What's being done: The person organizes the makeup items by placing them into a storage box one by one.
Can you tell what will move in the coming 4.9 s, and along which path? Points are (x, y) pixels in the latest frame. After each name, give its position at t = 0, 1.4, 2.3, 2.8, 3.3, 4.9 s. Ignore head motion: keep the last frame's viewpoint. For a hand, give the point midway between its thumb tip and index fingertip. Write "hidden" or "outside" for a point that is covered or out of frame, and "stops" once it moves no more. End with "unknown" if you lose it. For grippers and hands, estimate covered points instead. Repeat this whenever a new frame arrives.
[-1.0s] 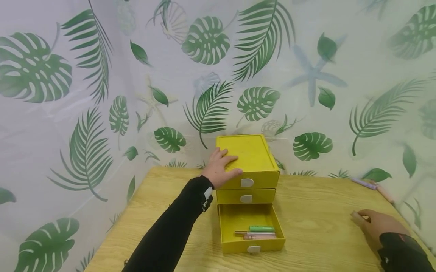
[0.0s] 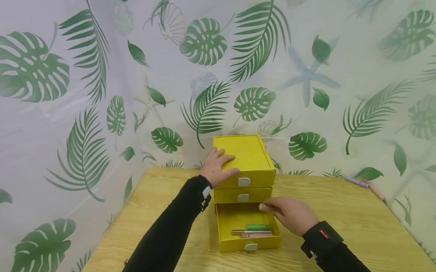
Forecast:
brown cosmetic tube: (267, 208) (254, 222) stops
right hand: (265, 203) (255, 216) (258, 215) (281, 206) (335, 191) (347, 180)

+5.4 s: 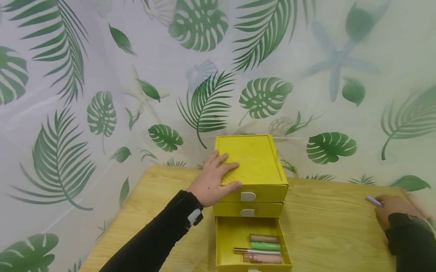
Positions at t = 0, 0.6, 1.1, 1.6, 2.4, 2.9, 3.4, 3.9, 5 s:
purple cosmetic tube: (374, 202) (362, 214) (325, 223) (278, 230) (258, 232) (257, 231) (257, 230) (262, 231) (262, 231)
slim peach-pink makeup pen: (418, 205) (418, 205) (418, 205) (418, 205) (418, 205) (418, 205) (418, 205) (418, 205) (410, 197)

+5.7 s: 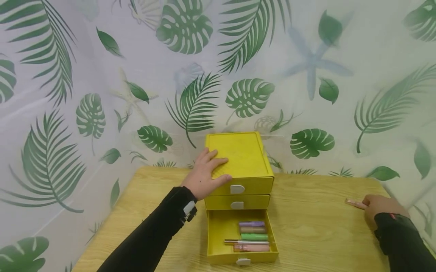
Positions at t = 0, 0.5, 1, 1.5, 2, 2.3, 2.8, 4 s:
slim peach-pink makeup pen: (360, 204) (343, 217) (308, 223) (267, 231) (250, 241) (245, 246) (245, 242) (248, 235)

